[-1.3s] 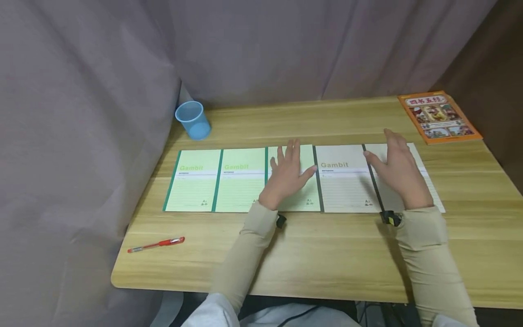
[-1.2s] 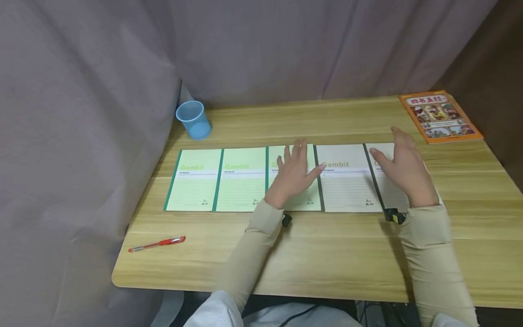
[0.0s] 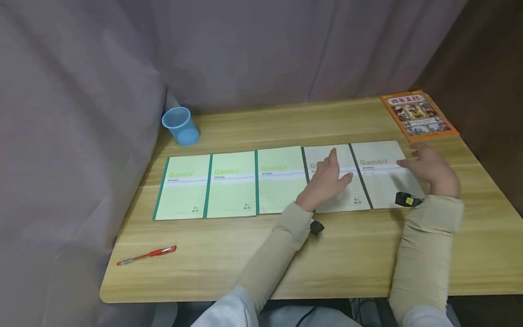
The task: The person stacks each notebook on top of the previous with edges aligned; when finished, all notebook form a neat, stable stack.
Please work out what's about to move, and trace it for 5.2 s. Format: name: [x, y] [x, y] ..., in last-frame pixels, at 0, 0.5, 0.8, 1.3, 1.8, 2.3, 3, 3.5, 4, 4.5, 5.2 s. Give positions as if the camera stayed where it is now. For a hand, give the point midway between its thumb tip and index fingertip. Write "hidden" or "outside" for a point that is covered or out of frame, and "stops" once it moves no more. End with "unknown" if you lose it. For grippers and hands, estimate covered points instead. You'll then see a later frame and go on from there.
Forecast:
gray Gambit notebook: [386, 174] [386, 174] [386, 174] [386, 174] [388, 173] [390, 175] [391, 163] [382, 162] [361, 162] [341, 160] [310, 165]
left hand: [350, 161] [364, 163] [370, 166] [372, 165] [375, 165] [372, 162] [369, 157] [356, 155] [337, 155] [318, 154] [290, 161]
right hand: [413, 153] [419, 165] [419, 169] [417, 173] [416, 178] [425, 174] [430, 158] [417, 159] [395, 158] [374, 154] [343, 159]

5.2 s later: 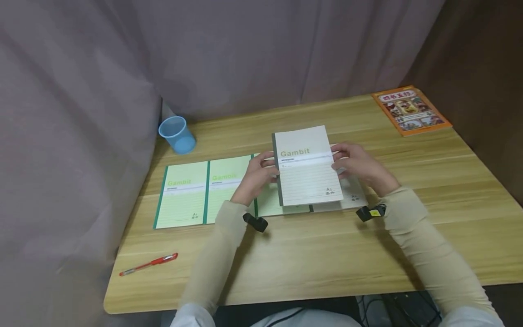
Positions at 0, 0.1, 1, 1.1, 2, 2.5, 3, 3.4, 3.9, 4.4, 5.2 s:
gray Gambit notebook: [306, 165] [302, 167] [282, 176] [281, 176] [279, 179] stops
gray Gambit notebook: [345, 191] [345, 191] [345, 191] [345, 191] [345, 191] [345, 191] [345, 191] [345, 191] [345, 191] [331, 171] [339, 170]
left hand: [286, 162] [284, 164] [265, 173] [264, 174] [264, 178] [263, 176] [274, 167] [293, 165] [313, 171] [312, 174] [320, 180]
right hand: [338, 158] [335, 159] [311, 168] [309, 169] [309, 174] [308, 175] [323, 168] [340, 165] [358, 167] [362, 171] [369, 176]

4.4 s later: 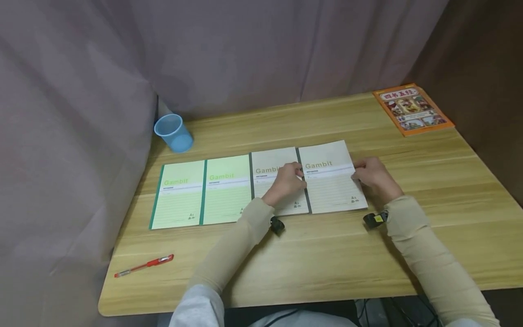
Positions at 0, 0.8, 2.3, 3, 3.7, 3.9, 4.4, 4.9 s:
gray Gambit notebook: [331, 176] [336, 176] [316, 172] [294, 174] [280, 178] stops
left hand: [311, 175] [319, 180] [295, 172] [276, 173] [263, 174] [261, 175] stops
right hand: [362, 172] [369, 177] [348, 165] [325, 167] [309, 172] stops

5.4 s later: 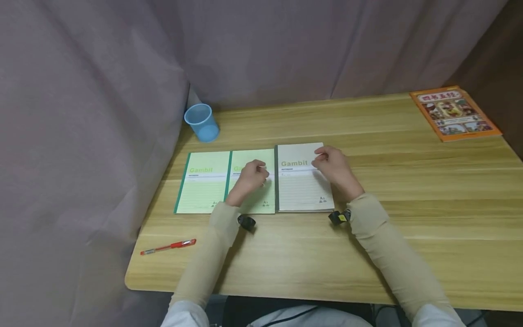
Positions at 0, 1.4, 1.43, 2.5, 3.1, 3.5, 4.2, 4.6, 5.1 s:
green Gambit notebook: [203, 182] [203, 182] [203, 182] [203, 182] [203, 182] [201, 182] [198, 178] [209, 180] [223, 173]
left hand: [274, 168] [211, 166] [209, 166] [192, 173] [190, 178] [191, 178] [187, 177] [199, 177] [211, 171]
right hand: [322, 158] [257, 163] [256, 164] [233, 175] [233, 176] [234, 177] [231, 177] [245, 177] [259, 169]

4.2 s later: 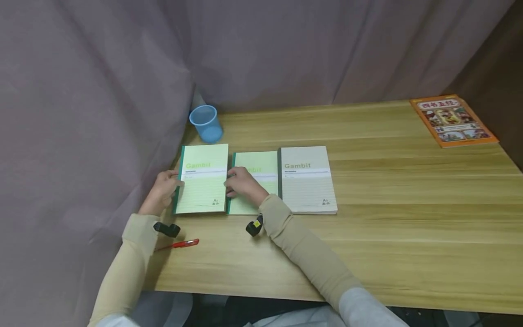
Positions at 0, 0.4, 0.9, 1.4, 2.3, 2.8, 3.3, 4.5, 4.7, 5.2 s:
green Gambit notebook: [202, 178] [214, 180] [228, 174] [249, 170] [283, 168] [298, 171] [305, 176] [310, 178] stops
left hand: [191, 177] [203, 177] [215, 172] [233, 168] [266, 166] [280, 169] [286, 172] [285, 174] [279, 171] [261, 173]
right hand: [235, 178] [248, 178] [263, 170] [282, 166] [315, 165] [330, 169] [335, 174] [340, 176] [337, 171] [314, 170]

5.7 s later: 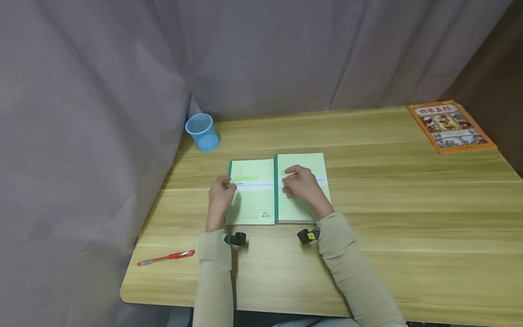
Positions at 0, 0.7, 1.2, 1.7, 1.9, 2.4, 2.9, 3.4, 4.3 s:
green Gambit notebook: [250, 192] [250, 192] [248, 189] [248, 188] [250, 184] [262, 183] [270, 183] [285, 184] [301, 185]
left hand: [241, 182] [234, 185] [235, 187] [234, 187] [236, 186] [246, 183] [254, 182] [267, 180] [283, 181]
right hand: [293, 175] [270, 184] [274, 179] [284, 176] [286, 176] [295, 179] [303, 179] [318, 180] [333, 181]

